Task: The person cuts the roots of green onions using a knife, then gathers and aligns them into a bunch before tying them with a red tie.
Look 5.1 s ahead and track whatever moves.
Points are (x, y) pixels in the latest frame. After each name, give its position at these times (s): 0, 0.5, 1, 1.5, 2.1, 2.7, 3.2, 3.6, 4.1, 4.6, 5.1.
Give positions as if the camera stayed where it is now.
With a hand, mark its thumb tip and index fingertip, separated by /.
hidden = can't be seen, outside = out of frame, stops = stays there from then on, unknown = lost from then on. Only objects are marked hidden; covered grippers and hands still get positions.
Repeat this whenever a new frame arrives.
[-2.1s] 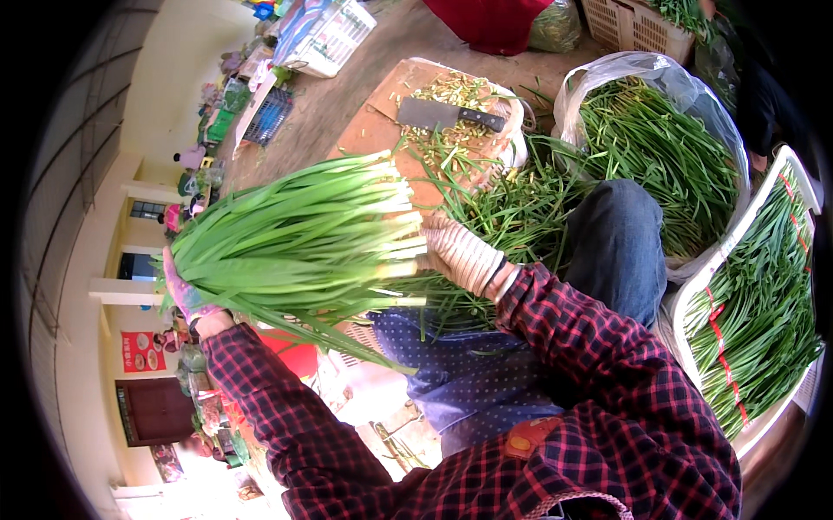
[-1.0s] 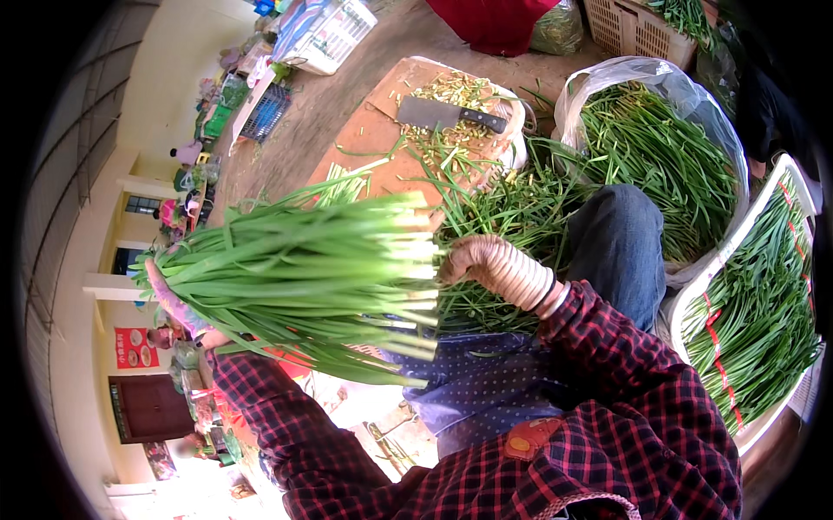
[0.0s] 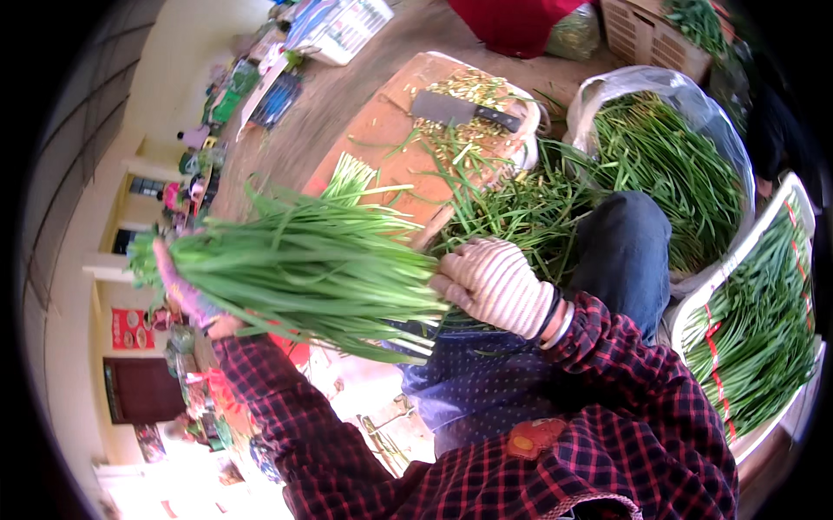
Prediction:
large bunch of green onions: (306, 270) (291, 211) (319, 139) (316, 138) (308, 123) (296, 137) (302, 154) (342, 277) (408, 361) (418, 352) (407, 341)
left hand: (154, 243)/(177, 232) (151, 182)/(165, 169) (161, 113)/(183, 99) (156, 102)/(178, 89) (168, 82)/(187, 74) (146, 120)/(172, 101) (138, 141)/(166, 126) (217, 339)/(247, 313) (407, 494)/(420, 472) (393, 309)/(380, 286) (428, 344)/(409, 296)
right hand: (438, 282)/(453, 275) (483, 293)/(476, 283) (374, 240)/(377, 256) (413, 292)/(421, 268) (362, 245)/(354, 250) (458, 301)/(456, 296) (474, 231)/(383, 273) (493, 226)/(422, 253) (452, 271)/(421, 281) (430, 266)/(405, 271) (392, 302)/(399, 251)

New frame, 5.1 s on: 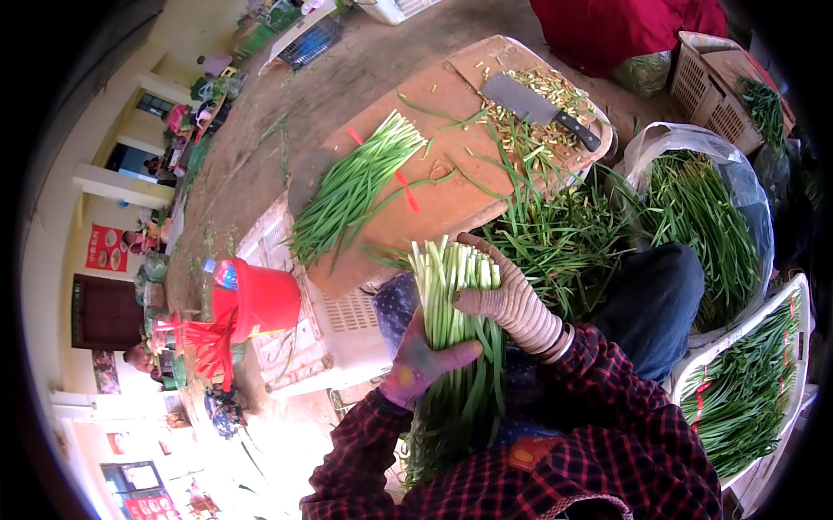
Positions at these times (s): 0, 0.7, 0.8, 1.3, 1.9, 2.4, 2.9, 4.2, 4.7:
large bunch of green onions: (456, 344) (431, 364) (430, 360) (427, 330) (414, 319) (400, 313) (389, 310) (355, 207) (360, 210)
small bunch of green onions: hidden hidden hidden hidden (442, 306) (431, 294) (437, 294) (511, 83) (511, 83)
left hand: (477, 352)/(457, 292) (444, 357)/(441, 275) (452, 348)/(451, 281) (415, 308)/(417, 281) (433, 297)/(421, 260) (402, 306)/(403, 274) (392, 289)/(397, 268) (364, 179)/(360, 163) (368, 174)/(363, 159)
right hand: (464, 304)/(462, 242) (432, 315)/(440, 259) (431, 310)/(440, 258) (446, 269)/(441, 240) (423, 264)/(429, 244) (415, 259)/(417, 241) (428, 251)/(427, 236) (418, 140)/(417, 141) (415, 138)/(417, 140)

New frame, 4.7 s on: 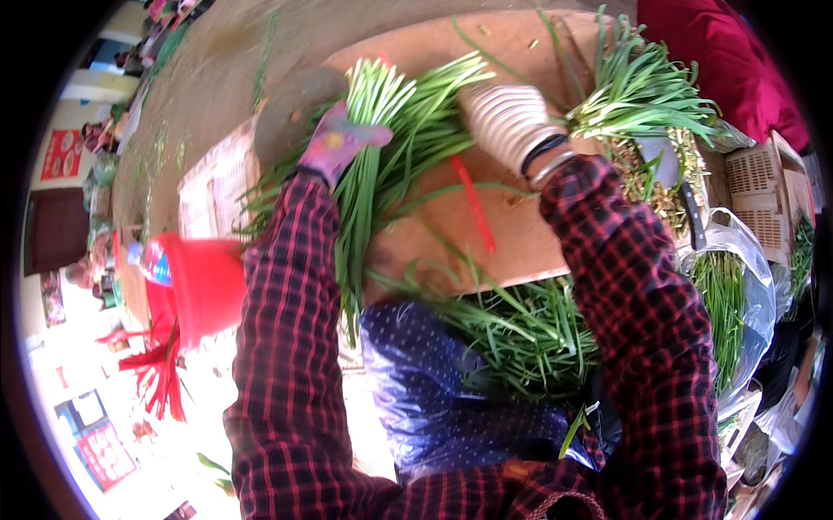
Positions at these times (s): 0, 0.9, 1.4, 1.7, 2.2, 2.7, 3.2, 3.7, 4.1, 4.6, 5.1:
large bunch of green onions: (361, 182) (362, 179) (248, 217) (303, 134) (343, 177) (344, 182) (346, 181) (350, 185) (352, 187) (360, 184) (363, 186)
left hand: (388, 131)/(383, 102) (387, 129)/(378, 95) (254, 144)/(256, 109) (335, 116)/(333, 68) (367, 128)/(354, 102) (361, 127)/(353, 105) (363, 128)/(355, 104) (368, 135)/(356, 100) (372, 137)/(360, 102) (379, 138)/(372, 107) (383, 138)/(366, 114)
right hand: (484, 105)/(482, 106) (516, 349)/(531, 339) (533, 354)/(528, 328) (481, 137)/(487, 129) (451, 122)/(457, 103) (446, 104)/(453, 91) (448, 118)/(463, 112) (436, 111)/(452, 114) (462, 95)/(475, 106) (499, 197)/(502, 185) (452, 98)/(454, 92)

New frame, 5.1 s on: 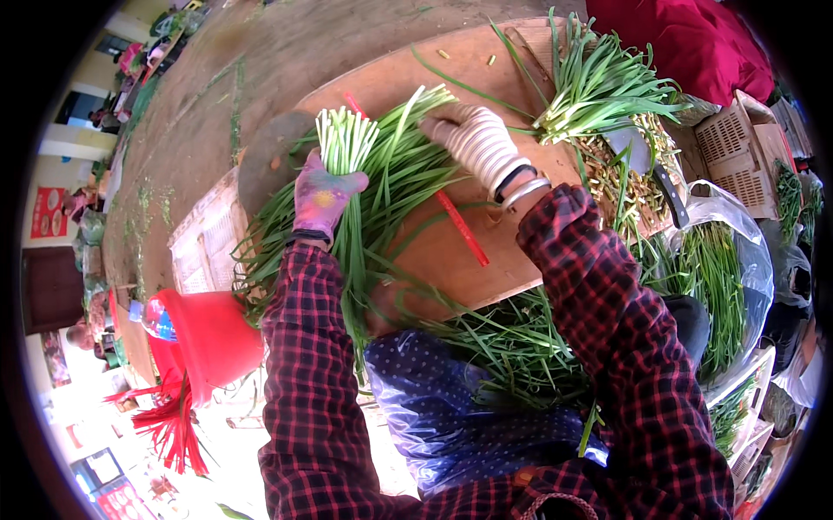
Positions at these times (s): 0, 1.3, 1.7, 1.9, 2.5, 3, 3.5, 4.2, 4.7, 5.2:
large bunch of green onions: (349, 224) (333, 185) (366, 177) (363, 174) (366, 178) (370, 183) (356, 190) (328, 199) (339, 192) (377, 229)
red tie: (461, 226) (461, 226) (461, 226) (461, 226) (461, 226) (461, 226) (461, 226) (401, 163) (412, 141) (421, 154)
left hand: (362, 175)/(342, 154) (406, 169)/(389, 106) (418, 197)/(398, 102) (404, 179)/(393, 93) (429, 186)/(389, 101) (434, 210)/(401, 113) (436, 207)/(401, 111) (417, 188)/(385, 141) (430, 174)/(382, 130) (455, 230)/(440, 193)
right hand: (420, 128)/(422, 121) (478, 249)/(474, 232) (475, 208)/(473, 190) (476, 212)/(470, 190) (543, 314)/(546, 307) (542, 252)/(548, 237) (480, 218)/(464, 193) (375, 129)/(376, 119) (357, 99)/(359, 88) (408, 113)/(415, 103)

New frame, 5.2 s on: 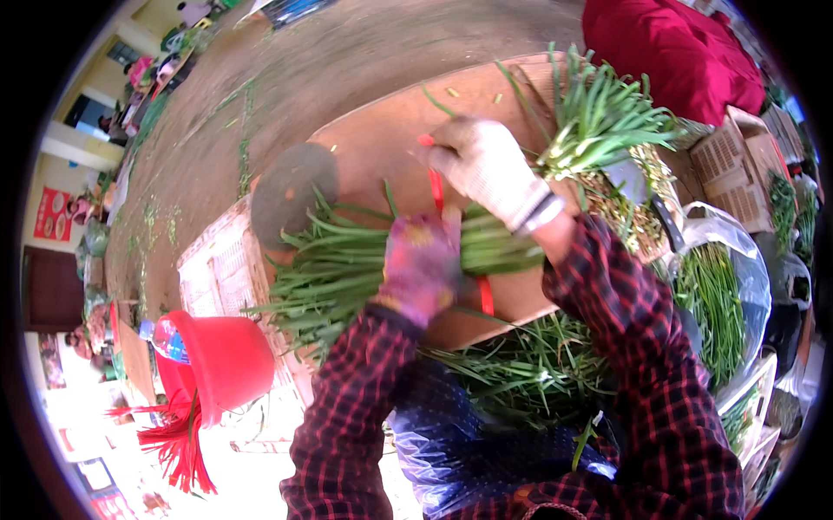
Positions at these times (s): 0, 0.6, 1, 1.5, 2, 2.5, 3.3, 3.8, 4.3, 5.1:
large bunch of green onions: (391, 263) (434, 289) (429, 294) (426, 286) (419, 283) (465, 367) (311, 233) (349, 291) (446, 303) (427, 290)
red tie: (437, 192) (493, 272) (508, 280) (487, 251) (470, 236) (557, 360) (511, 279) (592, 320) (526, 288) (523, 277)
left hand: (466, 263)/(451, 228) (471, 282)/(464, 218) (481, 281)/(469, 236) (468, 279)/(467, 229) (485, 273)/(475, 243) (464, 397)/(466, 344) (358, 298)/(347, 261) (319, 354)/(346, 321) (502, 333)/(483, 264) (507, 309)/(490, 250)
right hand: (424, 152)/(430, 142) (491, 312)/(495, 301) (531, 256)/(524, 230) (486, 299)/(488, 286) (468, 268)/(469, 249) (511, 357)/(514, 341) (478, 261)/(480, 258) (522, 285)/(530, 269) (495, 298)/(499, 285) (520, 259)/(524, 248)

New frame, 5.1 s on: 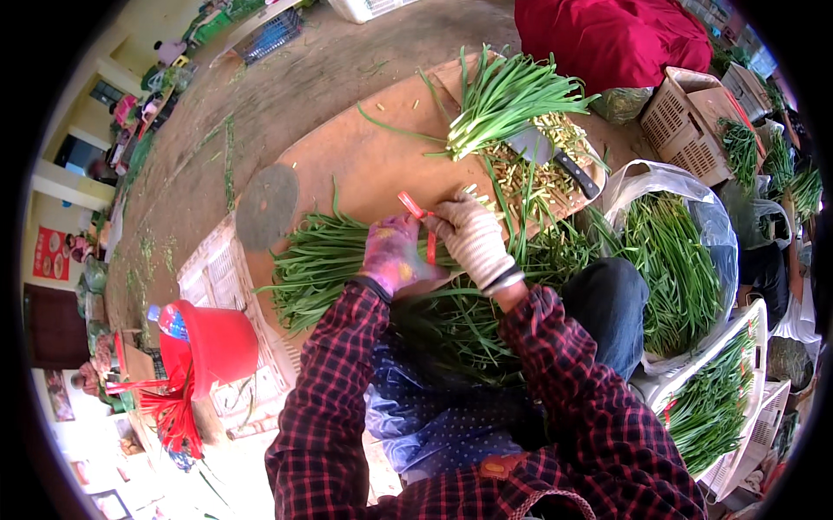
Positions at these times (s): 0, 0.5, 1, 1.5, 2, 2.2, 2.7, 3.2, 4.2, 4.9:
large bunch of green onions: (364, 257) (382, 261) (371, 264) (368, 265) (364, 265) (371, 259) (383, 250) (391, 187) (425, 257) (428, 262)
red tie: (428, 231) (435, 237) (441, 237) (435, 226) (434, 238) (435, 244) (420, 246) (247, 122) (470, 330) (481, 357)
left hand: (438, 271)/(417, 224) (430, 217)/(433, 212) (432, 217)/(421, 212) (429, 216)/(419, 210) (425, 214)/(418, 217) (426, 218)/(425, 213) (410, 227)/(407, 216) (204, 136)/(223, 112) (453, 330)/(447, 332) (463, 333)/(463, 296)
right hand: (430, 221)/(435, 213) (435, 211)/(437, 206) (441, 207)/(443, 201) (430, 197)/(425, 193) (413, 201)/(419, 198) (414, 201)/(418, 199) (430, 202)/(435, 193) (387, 441)/(372, 423) (480, 349)/(468, 318) (529, 329)/(525, 300)

